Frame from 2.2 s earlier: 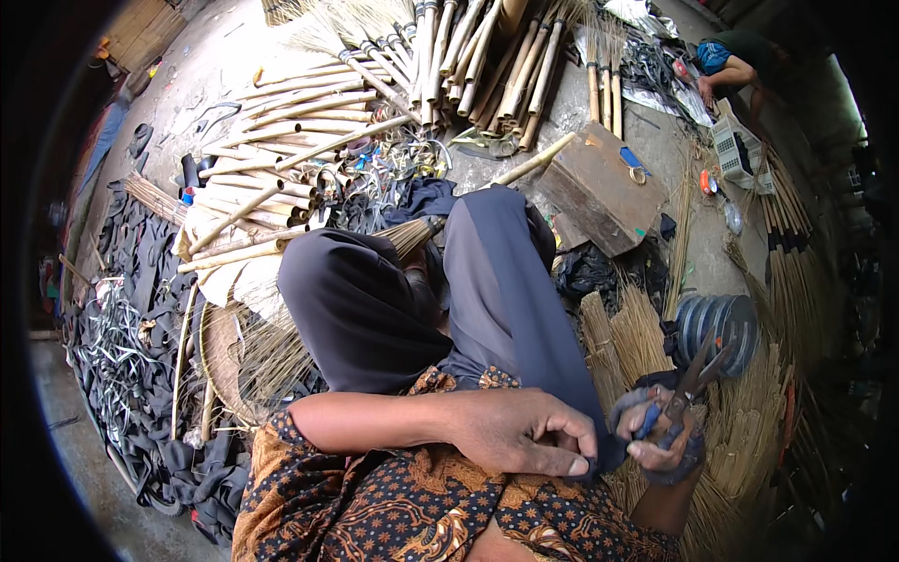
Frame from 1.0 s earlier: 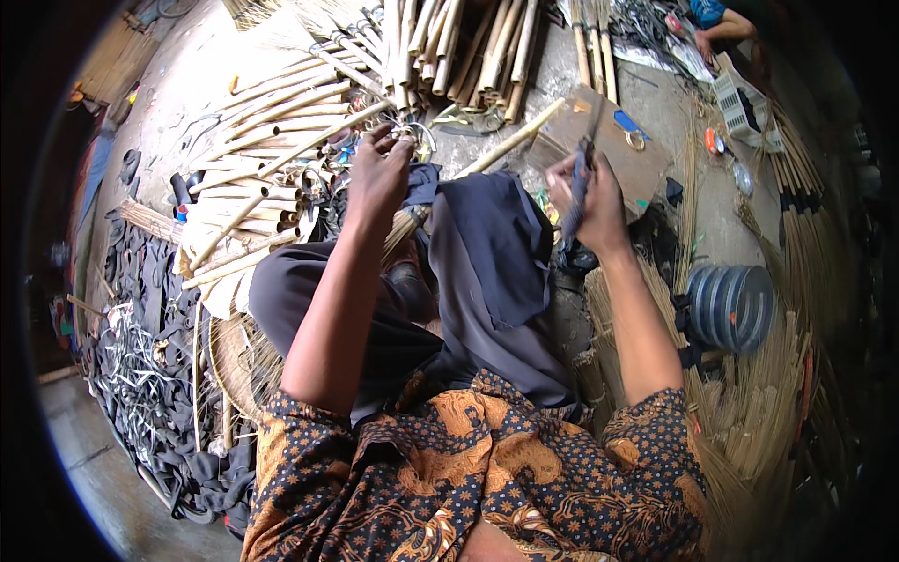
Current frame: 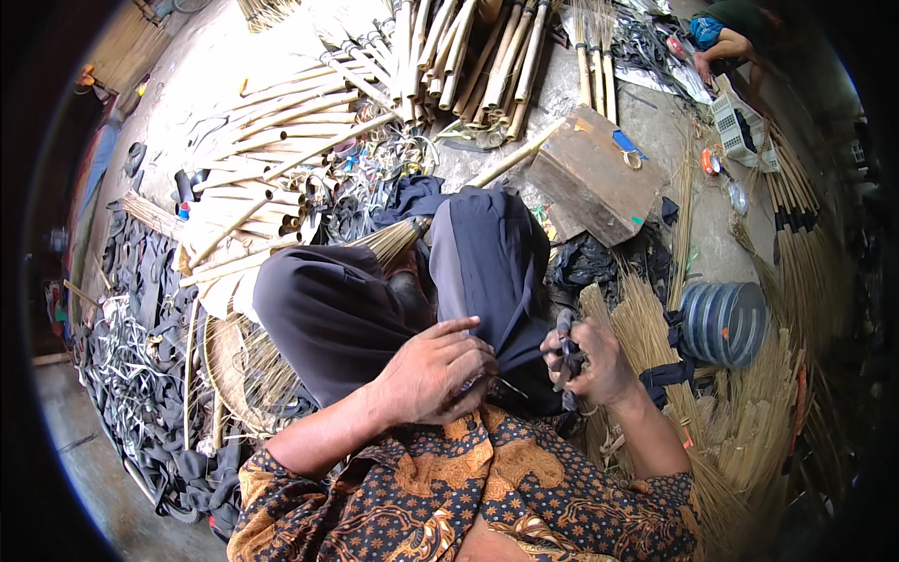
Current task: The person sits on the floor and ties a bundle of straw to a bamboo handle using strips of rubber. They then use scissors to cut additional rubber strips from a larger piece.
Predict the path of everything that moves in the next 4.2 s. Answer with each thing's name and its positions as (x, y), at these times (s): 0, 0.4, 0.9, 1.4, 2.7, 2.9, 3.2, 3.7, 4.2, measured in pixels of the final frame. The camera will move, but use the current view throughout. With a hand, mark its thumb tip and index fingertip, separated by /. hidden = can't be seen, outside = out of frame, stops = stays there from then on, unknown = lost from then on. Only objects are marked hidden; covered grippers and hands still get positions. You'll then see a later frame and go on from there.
large scissors with wrapped handles: (562, 362) (596, 331) (577, 206) (540, 330) (552, 378) (535, 366) (534, 343) (559, 359) (559, 350)
dark navy strip: (499, 288) (502, 300) (497, 258) (502, 259) (501, 258) (504, 258) (496, 262) (512, 268) (515, 269)
left hand: (480, 388)/(487, 368) (485, 378)/(485, 366) (464, 212)/(463, 192) (479, 318)/(492, 302) (492, 271)/(462, 254) (496, 280)/(468, 262) (498, 291)/(474, 273) (507, 314)/(533, 211) (536, 306)/(534, 287)
right hand: (550, 369)/(559, 341) (558, 353)/(573, 336) (546, 229)/(562, 214) (533, 327)/(544, 305) (583, 392)/(536, 410) (554, 377)/(517, 396) (540, 362)/(511, 371) (622, 394)/(521, 397) (589, 373)/(522, 370)

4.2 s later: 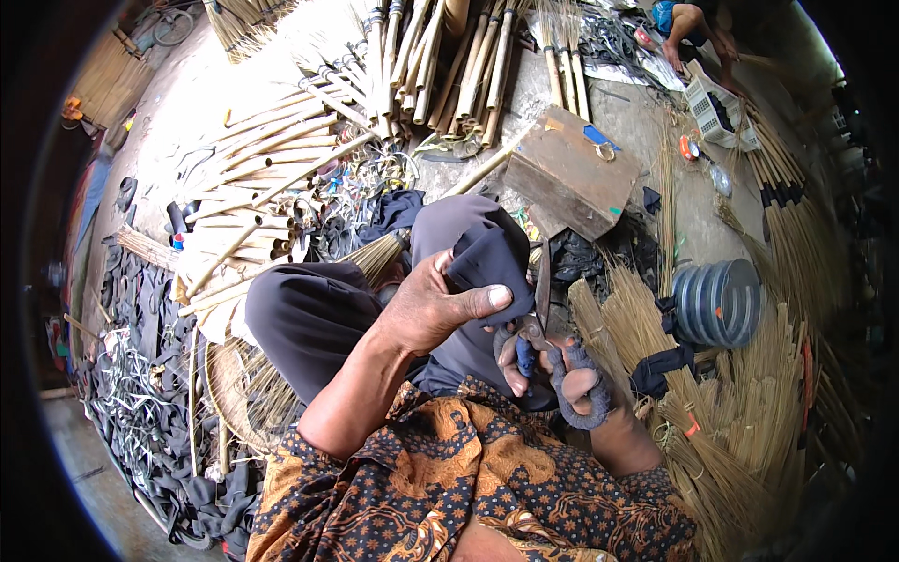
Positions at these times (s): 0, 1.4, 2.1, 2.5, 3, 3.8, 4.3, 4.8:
large scissors with wrapped handles: (537, 337) (539, 356) (523, 343) (519, 320) (634, 271) (658, 297) (600, 204) (524, 124)
dark navy strip: (492, 267) (480, 287) (485, 314) (487, 326) (469, 144) stops
dark navy strip: (395, 212) (395, 212) (395, 212) (395, 212) (395, 212) (401, 210) (445, 151) (444, 183)
left hand: (507, 295)/(506, 278) (493, 323)/(474, 289) (492, 358)/(477, 338) (466, 356)/(458, 335) (448, 177)/(447, 127) (449, 214)/(443, 218) (421, 122)/(435, 124) (400, 143)/(442, 168)
right hand: (567, 356)/(504, 361) (588, 392)/(518, 383) (520, 381)/(503, 346) (519, 350)/(509, 344) (650, 309)/(594, 274) (635, 322)/(613, 288) (543, 213)/(557, 210) (475, 148)/(494, 131)

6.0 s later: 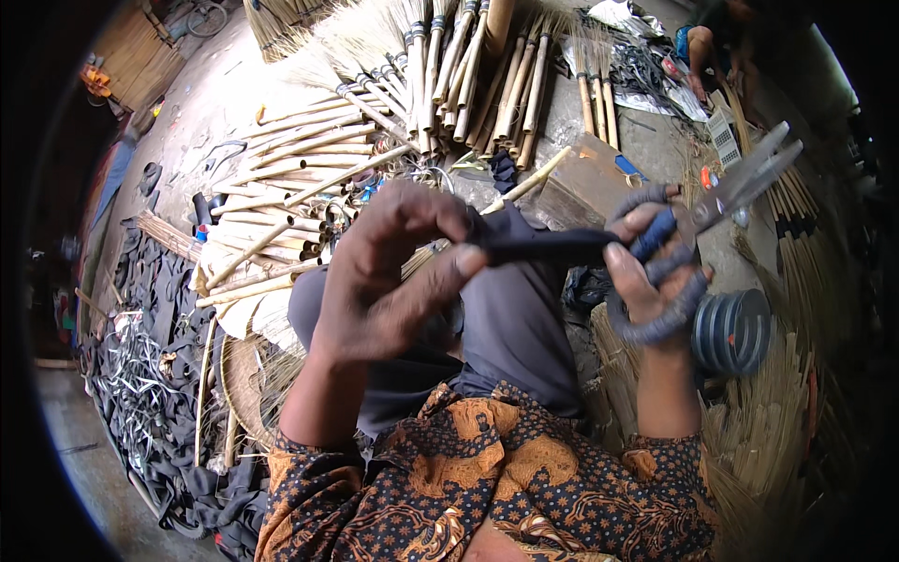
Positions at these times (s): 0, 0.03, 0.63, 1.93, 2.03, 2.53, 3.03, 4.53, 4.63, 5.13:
large scissors with wrapped handles: (691, 222) (697, 239) (654, 420) (584, 368) (578, 367) (604, 390) (577, 218) (582, 351) (578, 376) (548, 349)
dark navy strip: (541, 249) (546, 267) (544, 329) (523, 290) (524, 289) (526, 330) (523, 302) (522, 279) (522, 278) (514, 284)
left hand: (477, 259)/(460, 235) (481, 291)/(465, 266) (548, 478)/(554, 465) (510, 379)/(518, 357) (505, 374)/(518, 358) (517, 414)/(513, 404) (477, 279)/(466, 256) (500, 297)/(478, 285) (501, 298)/(481, 284) (498, 307)/(482, 291)
right hand: (611, 253)/(635, 224) (614, 274)/(636, 243) (612, 458)/(623, 431) (571, 371)/(584, 349) (569, 370)/(579, 349) (581, 390)/(591, 377) (557, 253)/(574, 238) (605, 365)/(569, 378) (606, 386)/(560, 405) (559, 366)/(533, 381)

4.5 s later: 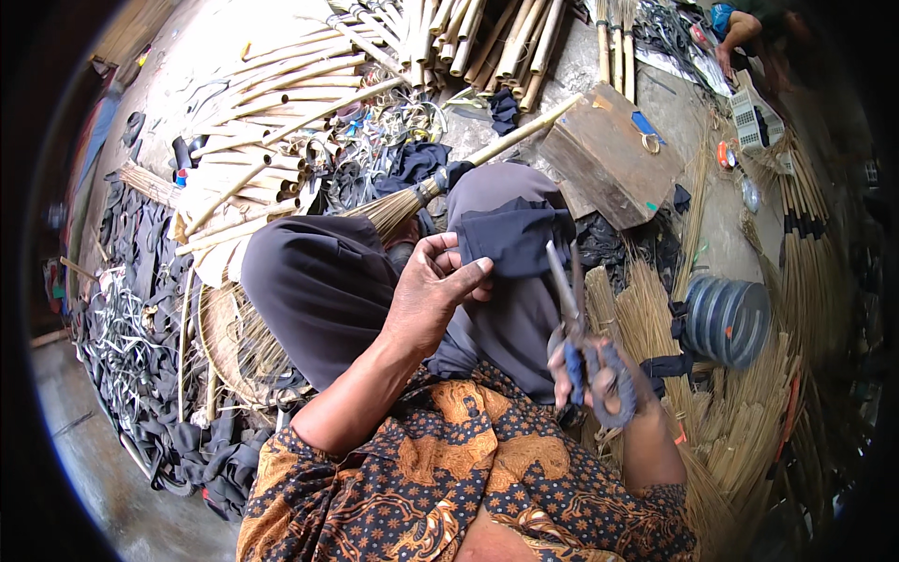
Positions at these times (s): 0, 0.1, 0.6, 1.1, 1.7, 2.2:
large scissors with wrapped handles: (576, 334) (567, 361) (537, 326) (552, 348) (556, 340) (543, 348)
dark navy strip: (514, 242) (513, 241) (504, 247) (496, 257) (506, 257) (493, 277)
left hand: (486, 260)/(463, 241) (487, 261)/(466, 241) (483, 274)/(467, 249) (488, 283)/(529, 205) (520, 298)/(519, 276) (508, 322)/(502, 297)
right hand: (600, 357)/(557, 361) (598, 381)/(544, 387) (547, 350)/(517, 357) (618, 404)/(513, 378) (587, 351)/(521, 369) (561, 389)/(518, 375)

